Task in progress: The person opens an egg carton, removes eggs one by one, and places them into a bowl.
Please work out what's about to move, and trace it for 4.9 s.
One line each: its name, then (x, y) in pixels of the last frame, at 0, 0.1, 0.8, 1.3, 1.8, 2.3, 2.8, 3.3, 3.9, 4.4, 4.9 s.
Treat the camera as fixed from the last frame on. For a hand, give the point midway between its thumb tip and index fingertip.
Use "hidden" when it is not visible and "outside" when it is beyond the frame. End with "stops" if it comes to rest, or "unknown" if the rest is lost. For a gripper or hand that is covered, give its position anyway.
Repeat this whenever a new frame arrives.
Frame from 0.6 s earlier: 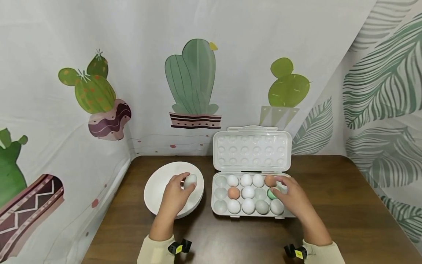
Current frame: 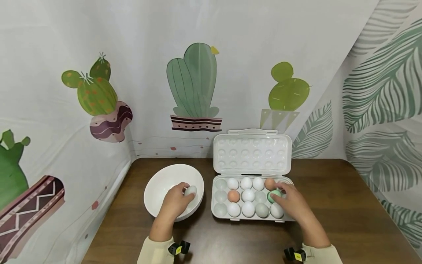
mint green egg: (274, 196) (274, 196) (274, 196) (274, 196) (274, 195) (275, 195) (275, 195) (274, 189) (262, 187) (250, 192) (242, 196)
left hand: (187, 190) (187, 191) (188, 195) (187, 196) (186, 195) (186, 194) (186, 192) (188, 181) (207, 181) (225, 191) (232, 198)
right hand: (268, 189) (268, 190) (268, 192) (269, 192) (269, 192) (271, 191) (271, 190) (270, 185) (259, 183) (248, 189) (241, 193)

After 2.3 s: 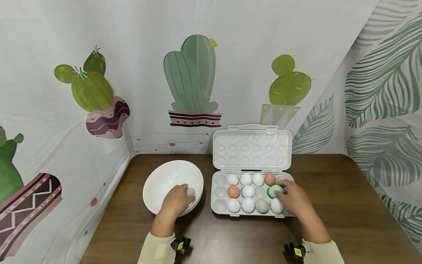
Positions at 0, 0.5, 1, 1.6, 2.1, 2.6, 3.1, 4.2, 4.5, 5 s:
mint green egg: (275, 191) (276, 191) (274, 185) (262, 183) (250, 188) (242, 192) (237, 195) (229, 190) (221, 184) (206, 177)
left hand: (186, 190) (185, 188) (187, 177) (206, 178) (224, 187) (232, 194) (234, 196) (226, 189) (218, 184) (204, 176)
right hand: (271, 187) (271, 186) (270, 181) (259, 179) (248, 185) (241, 189) (236, 192) (247, 184) (256, 180) (261, 179)

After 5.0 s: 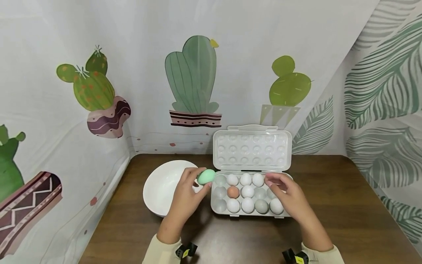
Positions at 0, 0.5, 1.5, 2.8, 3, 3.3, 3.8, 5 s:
mint green egg: (206, 177) (196, 175) (190, 184) (193, 192) stops
left hand: (204, 176) (194, 173) (187, 184) (189, 191) (189, 191) (188, 192) (187, 192) (185, 192)
right hand: (261, 179) (264, 181) (267, 191) (269, 204) (269, 204) (269, 204) (269, 204) (270, 198)

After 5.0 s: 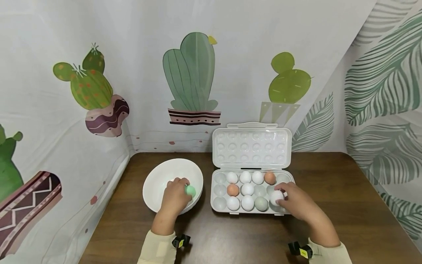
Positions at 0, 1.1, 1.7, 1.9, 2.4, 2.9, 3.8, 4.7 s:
white egg: (277, 197) (267, 189) (261, 188) (257, 188) (249, 191) (242, 196) (237, 198) (230, 192)
left hand: (184, 190) (190, 180) (209, 178) (216, 182) (230, 193) (234, 199) (234, 197) (226, 192)
right hand: (270, 195) (262, 187) (257, 186) (253, 187) (245, 190) (238, 195) (234, 197) (239, 193)

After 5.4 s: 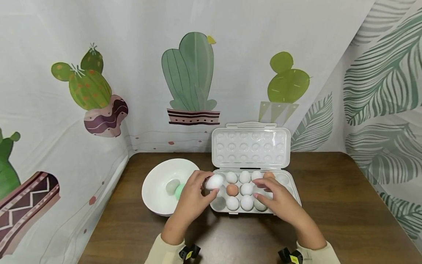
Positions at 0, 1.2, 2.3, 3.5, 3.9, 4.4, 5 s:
white egg: (214, 182) (189, 175) (190, 184) (192, 189) (192, 189) (191, 189) hidden
pale grey-green egg: (260, 205) (260, 205) (260, 205) (260, 204) (260, 203) (260, 202) (258, 195)
left hand: (212, 182) (186, 175) (187, 184) (189, 189) (188, 189) (187, 188) (192, 177)
right hand: (248, 188) (250, 196) (251, 201) (253, 202) (253, 202) (253, 200) (251, 192)

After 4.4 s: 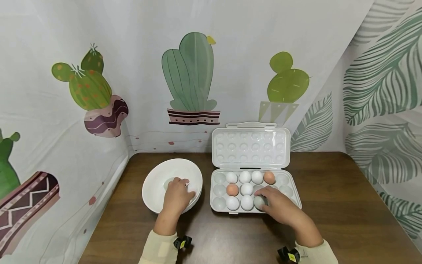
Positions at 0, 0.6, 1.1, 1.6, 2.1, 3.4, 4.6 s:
pale grey-green egg: (260, 202) (258, 194) (253, 188) (246, 190) (241, 192) (233, 192) (210, 181)
left hand: (187, 188) (192, 177) (208, 181) (226, 191) (232, 195) (229, 192) (208, 180)
right hand: (253, 200) (252, 192) (247, 186) (240, 189) (237, 190) (234, 192) (237, 195)

